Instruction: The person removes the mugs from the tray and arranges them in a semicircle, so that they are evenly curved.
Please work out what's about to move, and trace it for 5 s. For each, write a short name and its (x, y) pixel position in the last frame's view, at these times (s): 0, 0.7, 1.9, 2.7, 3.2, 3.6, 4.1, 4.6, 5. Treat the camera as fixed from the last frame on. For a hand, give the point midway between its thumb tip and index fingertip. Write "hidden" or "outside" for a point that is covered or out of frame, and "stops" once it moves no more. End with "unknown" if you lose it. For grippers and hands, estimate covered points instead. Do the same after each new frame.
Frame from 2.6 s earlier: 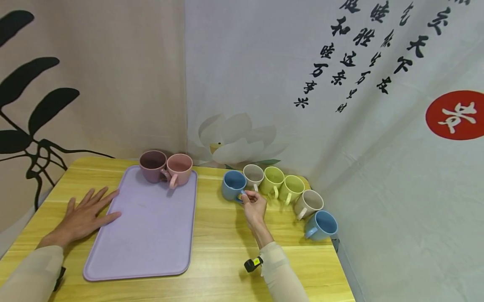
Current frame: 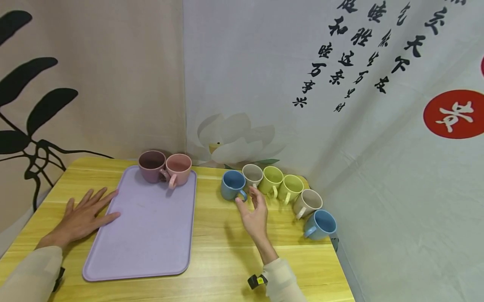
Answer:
right hand: (238, 193) (215, 192) (177, 187) (165, 185) (164, 184) (174, 183) (179, 181) (181, 182) (183, 183)

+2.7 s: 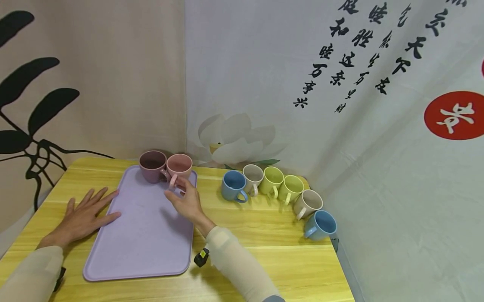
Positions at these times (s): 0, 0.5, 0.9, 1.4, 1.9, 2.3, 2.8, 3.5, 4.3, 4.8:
pink mug: (179, 169) (179, 168) (180, 171) (181, 173) (183, 175) (184, 176) (186, 180) (192, 186) (204, 192) (210, 197)
right hand: (166, 185) (165, 184) (175, 183) (180, 182) (182, 182) (184, 183) (188, 190) (197, 197) (212, 203) (219, 206)

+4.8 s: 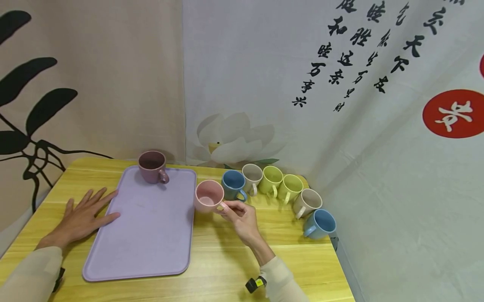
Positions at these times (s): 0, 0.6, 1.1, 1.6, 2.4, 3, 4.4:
pink mug: (209, 196) (217, 199) (219, 201) stops
right hand: (218, 206) (226, 207) (228, 208) (230, 208) (231, 207) (233, 205) (238, 202)

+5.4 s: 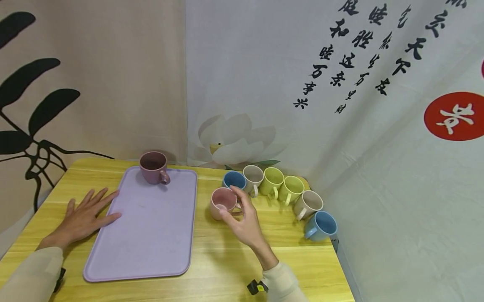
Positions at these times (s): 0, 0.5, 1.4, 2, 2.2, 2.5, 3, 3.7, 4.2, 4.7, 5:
dark purple mug: (154, 167) (154, 167) (154, 167) (154, 167) (154, 167) (154, 167) (154, 167) (154, 167) (157, 170) (159, 177) (159, 181)
right hand: (221, 198) (201, 196) (169, 189) (162, 183) (162, 181) (161, 179) (160, 178) (154, 178) (158, 181) (163, 184) (164, 187)

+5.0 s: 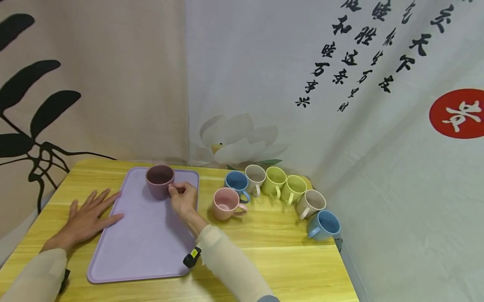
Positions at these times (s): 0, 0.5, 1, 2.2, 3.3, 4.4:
dark purple mug: (160, 181) (160, 189) (160, 197) (169, 221) (209, 229) hidden
right hand: (166, 187) (168, 195) (170, 203) (186, 223) (223, 230) unknown

